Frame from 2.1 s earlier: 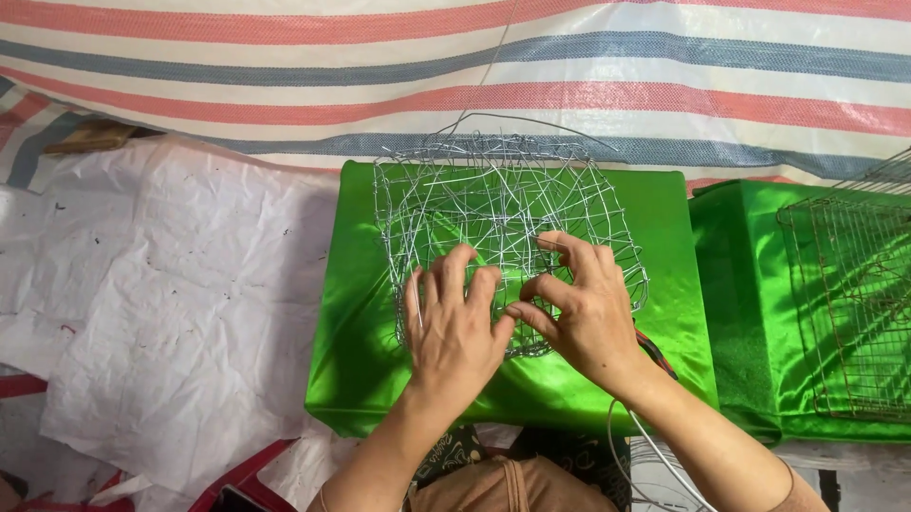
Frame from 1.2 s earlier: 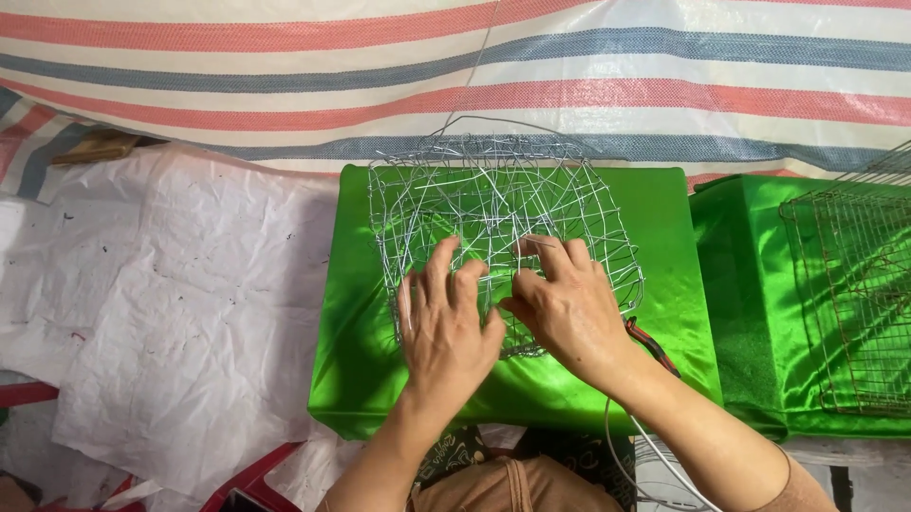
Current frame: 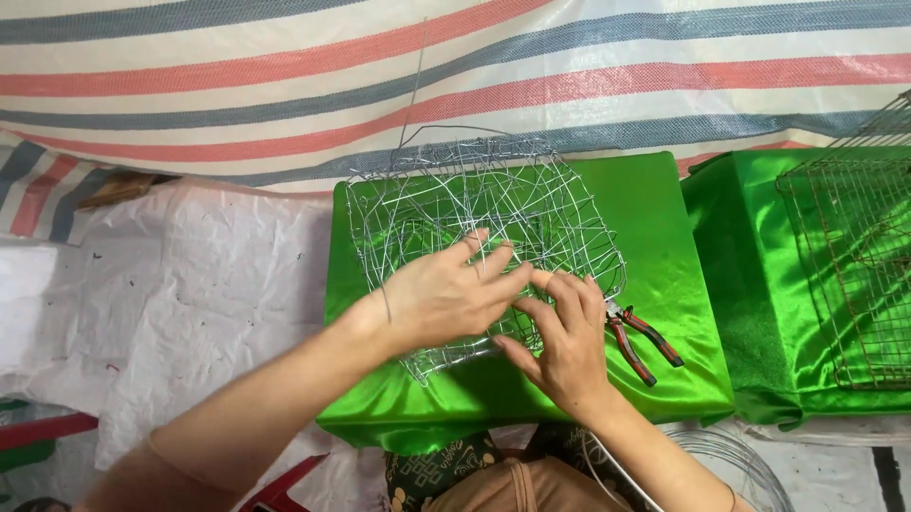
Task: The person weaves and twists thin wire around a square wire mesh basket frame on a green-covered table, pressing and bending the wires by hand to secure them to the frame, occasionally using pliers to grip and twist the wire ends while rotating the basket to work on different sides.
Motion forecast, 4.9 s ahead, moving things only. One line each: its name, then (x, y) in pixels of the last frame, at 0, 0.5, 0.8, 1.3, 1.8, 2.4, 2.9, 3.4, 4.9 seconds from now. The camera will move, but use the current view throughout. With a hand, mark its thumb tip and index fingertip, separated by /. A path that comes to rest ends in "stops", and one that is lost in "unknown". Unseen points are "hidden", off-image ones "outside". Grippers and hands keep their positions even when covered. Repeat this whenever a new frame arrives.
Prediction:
silver wire mesh basket: (481, 253) (482, 255) (485, 257) (480, 258) (485, 253) (469, 254) (451, 254) (465, 260) (460, 261)
red and black handled pliers: (633, 338) (633, 338) (633, 338) (633, 338) (626, 333) (614, 326) (612, 355) (612, 355) (566, 301)
left hand: (480, 291)/(505, 282) (483, 304)/(498, 301) (496, 298)/(497, 305) (480, 300)/(498, 292) (463, 343)/(461, 313) (495, 370)/(492, 336) (507, 362)/(494, 310) (500, 381)/(501, 343) (488, 376)/(531, 338)
right hand: (487, 336)/(514, 300) (493, 341)/(517, 305) (500, 346)/(519, 315) (567, 308)/(576, 285) (632, 350)/(653, 359) (577, 336)/(596, 309) (513, 290)/(512, 267) (653, 311)/(662, 313) (599, 337)/(614, 339)

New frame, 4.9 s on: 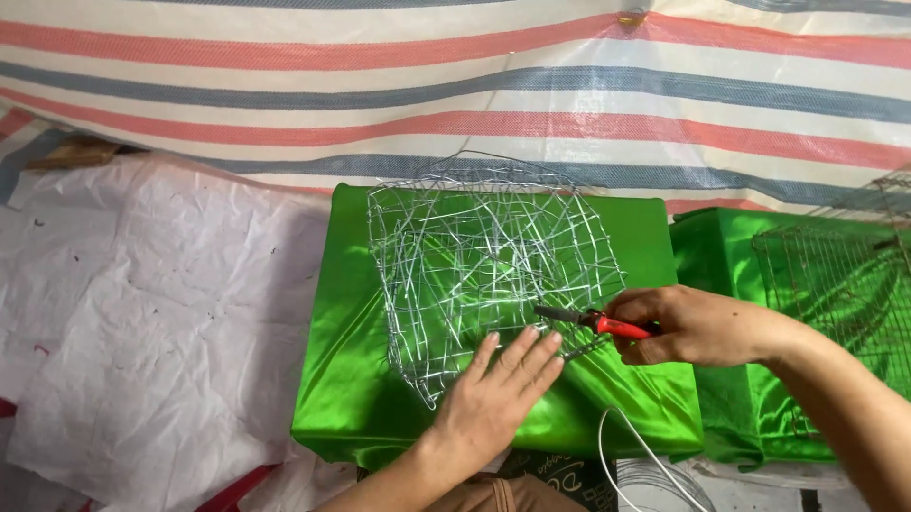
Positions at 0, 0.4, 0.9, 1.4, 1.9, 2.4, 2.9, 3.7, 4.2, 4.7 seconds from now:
silver wire mesh basket: (491, 273) (487, 277) (487, 278) (487, 279) (490, 277) (502, 272) (518, 268) (500, 266) (488, 264) (484, 259)
red and black handled pliers: (599, 323) (591, 322) (587, 319) (588, 322) (598, 333) (692, 344) (620, 333) (631, 362) stops
left hand: (508, 390)/(559, 355) (514, 396)/(555, 364) (517, 402)/(554, 367) (523, 403)/(539, 382) (524, 393)/(532, 387) (498, 358)/(503, 345) (519, 342)/(516, 312) (520, 316)/(512, 315) (516, 307)/(508, 320) (508, 305)/(505, 316)
right hand: (627, 360)/(639, 363) (619, 357)/(632, 353) (621, 353)/(637, 350) (615, 349)/(616, 345) (628, 373)/(649, 378) (675, 367)/(677, 371) (609, 351)/(630, 357) (549, 304)/(550, 304) (541, 302)/(555, 313) (530, 300)/(560, 307)

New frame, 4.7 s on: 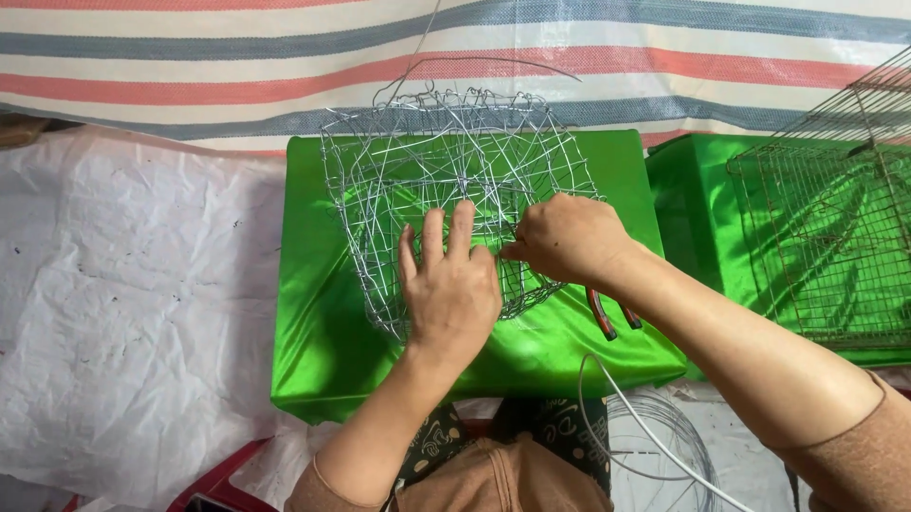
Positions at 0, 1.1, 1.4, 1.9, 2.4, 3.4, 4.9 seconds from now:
silver wire mesh basket: (455, 210) (477, 206) (473, 202) (471, 198) (472, 201) (466, 202) (461, 188)
left hand: (485, 255)/(483, 267) (510, 239)/(499, 215) (523, 234)/(512, 210) (515, 227)/(506, 231) (520, 229)/(511, 219) (519, 225)/(499, 231) (513, 208)/(496, 215)
right hand: (508, 249)/(541, 255) (574, 212)/(589, 198) (551, 221)/(560, 220) (563, 220)/(577, 217) (539, 236)/(553, 243) (565, 206)/(571, 200) (517, 205)/(538, 186)

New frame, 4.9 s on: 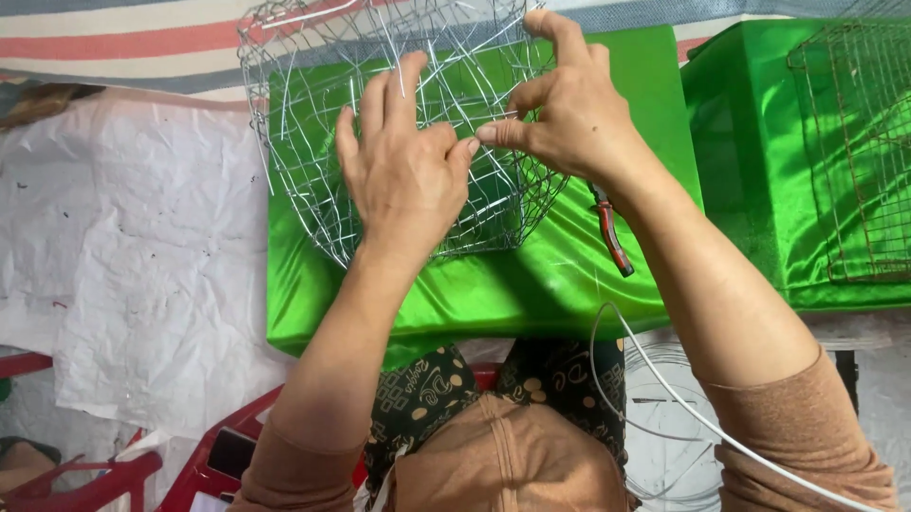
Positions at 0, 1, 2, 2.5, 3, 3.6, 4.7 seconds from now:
silver wire mesh basket: (408, 121) (416, 119) (434, 150) (429, 129) (443, 162) (448, 160) (436, 154)
left hand: (470, 142)/(450, 151) (476, 134)/(457, 132) (354, 238)/(260, 192) (310, 243)/(235, 145) (325, 217)/(291, 140) (323, 212)/(295, 142) (320, 205)/(297, 138)
right hand: (479, 139)/(506, 115) (488, 126)/(527, 108) (621, 146)/(620, 107) (567, 237)/(606, 150) (547, 281)/(608, 211) (553, 278)/(586, 226) (464, 279)/(465, 231)

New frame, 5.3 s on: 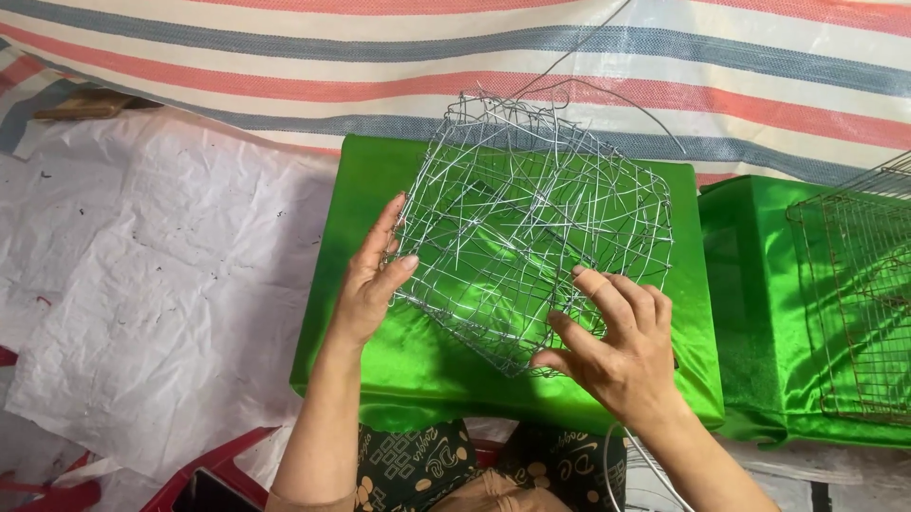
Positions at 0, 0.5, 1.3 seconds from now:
right hand: (523, 352)/(554, 314) (564, 351)/(574, 298) (586, 244)/(576, 241)

